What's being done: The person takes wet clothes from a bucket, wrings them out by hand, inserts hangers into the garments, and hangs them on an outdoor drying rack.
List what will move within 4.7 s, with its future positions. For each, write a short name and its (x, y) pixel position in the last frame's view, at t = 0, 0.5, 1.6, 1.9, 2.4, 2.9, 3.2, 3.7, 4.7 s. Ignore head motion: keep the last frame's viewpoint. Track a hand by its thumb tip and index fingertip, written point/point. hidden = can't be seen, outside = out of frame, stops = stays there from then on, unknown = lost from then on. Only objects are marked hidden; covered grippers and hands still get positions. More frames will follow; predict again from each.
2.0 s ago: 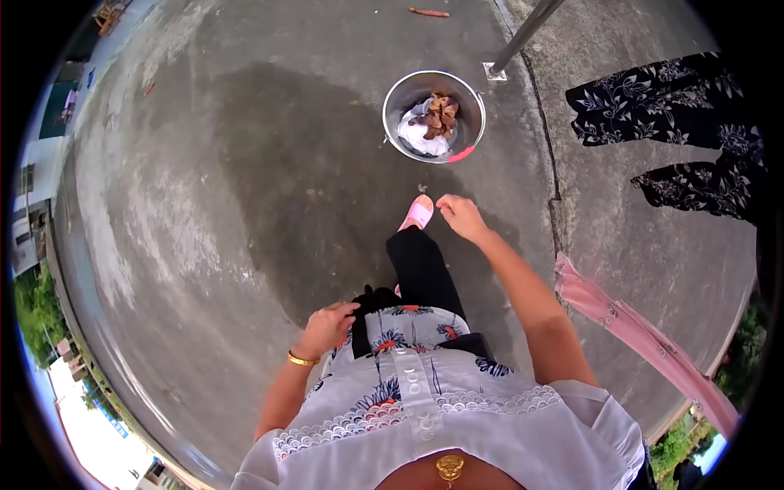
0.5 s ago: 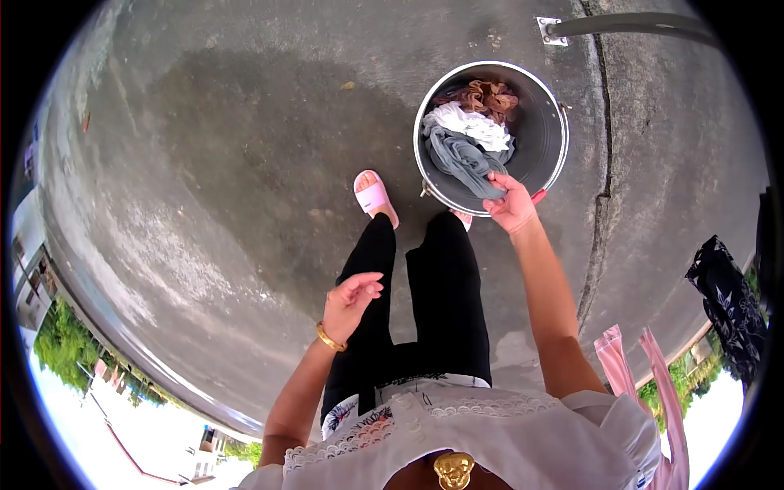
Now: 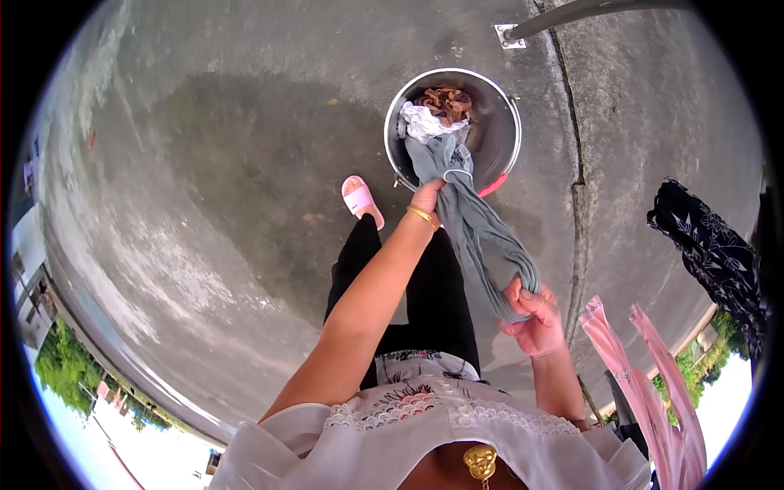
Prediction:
grey shirt with white piping: (463, 208) (478, 232) (656, 442) (434, 419) (246, 405) (132, 101) hidden hidden hidden
left hand: (441, 177)/(456, 181) (472, 267)/(476, 245) (492, 280)/(532, 280) (371, 350)/(450, 325) (272, 426)/(324, 452) (199, 177)/(170, 99) (78, 146)/(165, 100) unknown
right hand: (524, 287)/(517, 291) (483, 179)/(484, 176) unknown

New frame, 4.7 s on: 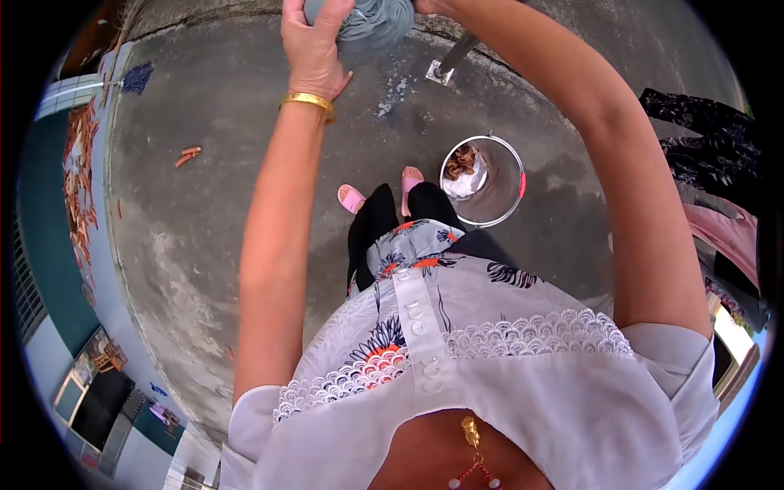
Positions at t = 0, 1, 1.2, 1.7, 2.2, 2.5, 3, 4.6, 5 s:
grey shirt with white piping: (368, 21) (356, 153) (350, 183) (410, 178) (350, 166) (386, 115) (399, 58) (104, 243) hidden
left hand: outside (352, 86)/(396, 88) (370, 105)/(411, 116) (375, 78)/(513, 106) (451, 67)/(460, 85) (442, 31)/(432, 36) (385, 23)/(386, 15) unknown
right hand: outside (459, 57)/(395, 51) (398, 60)/(384, 35) (523, 50)/(424, 35) outside outside outside unknown

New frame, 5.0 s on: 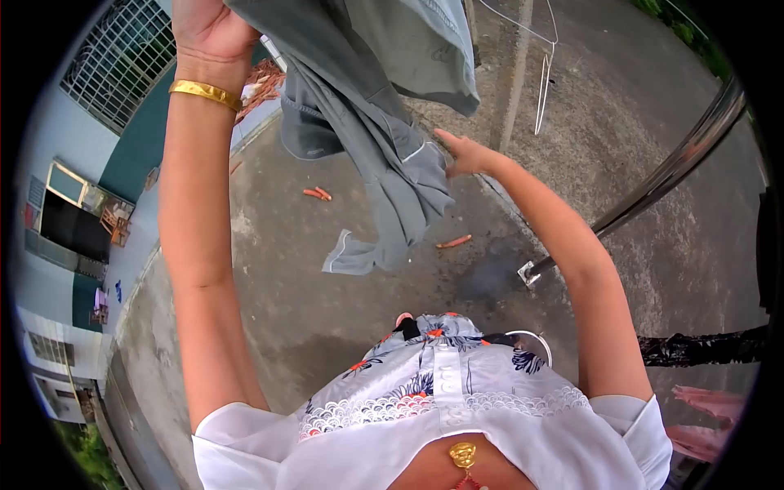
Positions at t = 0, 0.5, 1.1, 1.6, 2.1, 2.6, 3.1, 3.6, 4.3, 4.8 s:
grey shirt with white piping: (368, 116) (358, 161) (462, 145) (384, 162) (399, 152) (341, 103) (332, 48) (391, 18) (416, 40) (449, 130)
white wire hanger: (543, 92) (543, 92) (543, 92) (543, 92) (543, 92) (543, 77) (543, 76) (549, 93) (546, 127) (535, 324)
left hand: outside (183, 59)/(192, 56) (454, 238)/(445, 216) (322, 163)/(311, 142) (299, 160)/(301, 155) (272, 12)/(293, 3) (279, 6)/(287, 19) outside outside outside
right hand: (442, 171)/(438, 133) (462, 189)/(470, 180) (435, 33)/(423, 59) outside/(502, 45) (479, 9)/(478, 28) (523, 101)/(530, 108) (546, 106)/(541, 109) (553, 147)/(550, 148) (540, 202)/(535, 201) (510, 389)/(535, 369)

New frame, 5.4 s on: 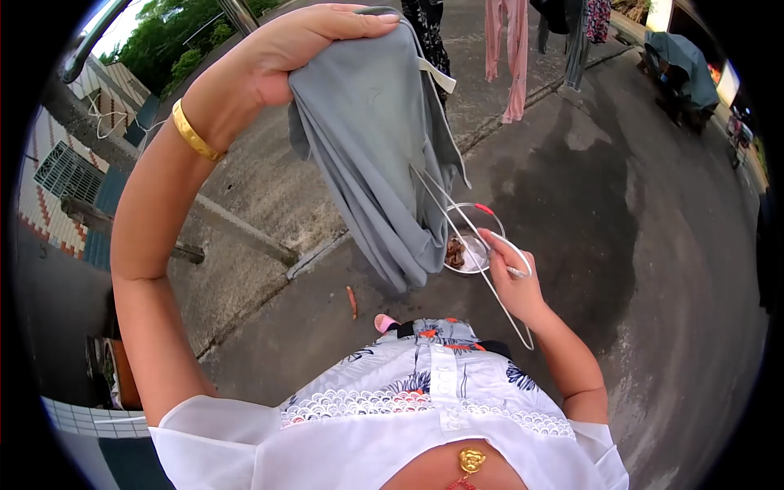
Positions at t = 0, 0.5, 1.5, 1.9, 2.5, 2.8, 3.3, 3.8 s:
grey shirt with white piping: (374, 153) (557, 129) (667, 93) (696, 118) (725, 132) (703, 108) (668, 73) (657, 52)
white wire hanger: (480, 245) (623, 251) (686, 131) (712, 103) (709, 100) (707, 97) (693, 62) (675, 39)
left hand: (397, 20)/(407, 31) (598, 3)/(604, 15) (683, 62)/(680, 62) (680, 79)/(682, 72) (681, 109)/(683, 106) (667, 63)/(669, 60) (657, 47)/(658, 46) (634, 45)/(627, 38)
right hand: (493, 253)/(482, 228) (642, 275)/(643, 250) (699, 115)/(695, 119) (718, 90)/(714, 90) (715, 85)/(711, 86) (714, 80)/(713, 83) (688, 60)/(686, 58) (671, 39)/(669, 37)

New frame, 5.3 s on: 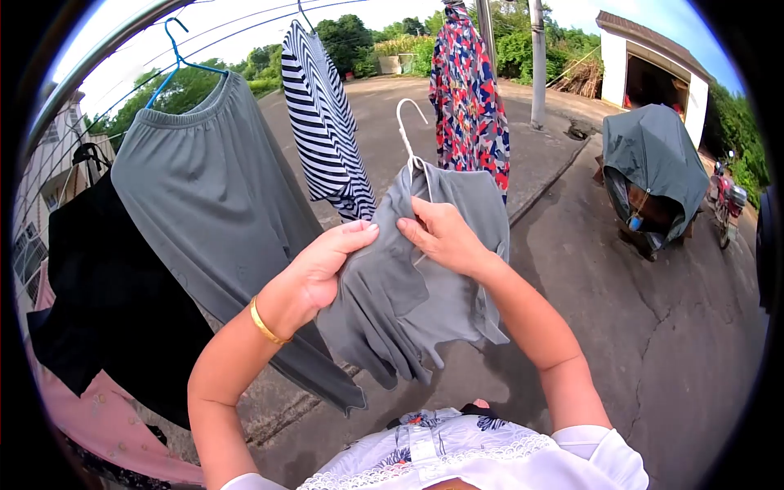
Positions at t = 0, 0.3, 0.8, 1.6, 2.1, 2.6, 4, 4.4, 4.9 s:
grey shirt with white piping: (410, 276) (419, 244) (455, 116) (456, 106) (455, 102) (444, 99) hidden hidden hidden
white wire hanger: (412, 157) (435, 100) outside outside outside outside hidden hidden hidden
left hand: (379, 229)/(390, 228) (415, 161)/(414, 160) (418, 18)/(411, 16) (421, 20)/(412, 18) (455, 24)/(439, 31) (122, 151)/(123, 147) outside outside outside
right hand: (404, 218)/(425, 217) (454, 153)/(443, 166) (511, 209)/(508, 213) (537, 212)/(533, 215) (520, 208)/(514, 208) (420, 251)/(400, 252) outside outside outside

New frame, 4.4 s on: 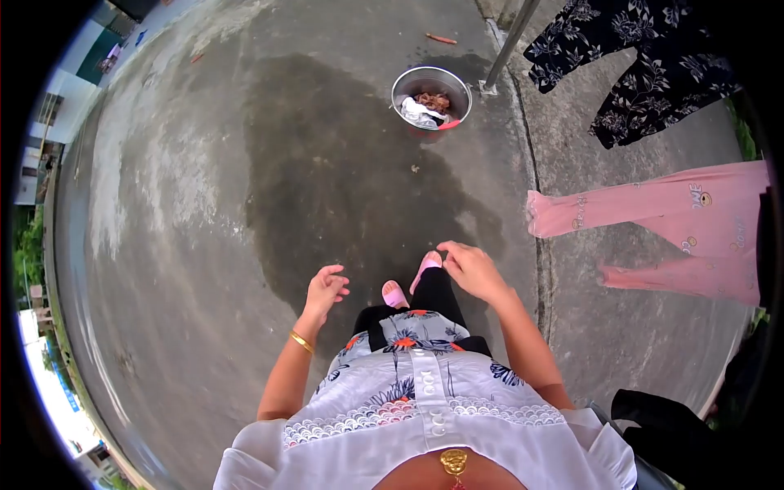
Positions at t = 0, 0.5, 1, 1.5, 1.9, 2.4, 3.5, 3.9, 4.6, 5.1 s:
white garment: (419, 114) (419, 114) (416, 108) (415, 108) (404, 82) (400, 63) outside outside outside outside
left hand: (341, 279)/(340, 268) (364, 204)/(361, 195) (353, 162)/(347, 143) (349, 126)/(349, 117) (381, 82)/(403, 91) (389, 62)/(406, 68) outside outside outside outside
right hand: (449, 261)/(445, 246) (425, 126)/(424, 121) (411, 114)/(408, 107) (420, 115)/(418, 110) (415, 83)/(411, 74) (465, 43)/(441, 49) outside outside outside outside

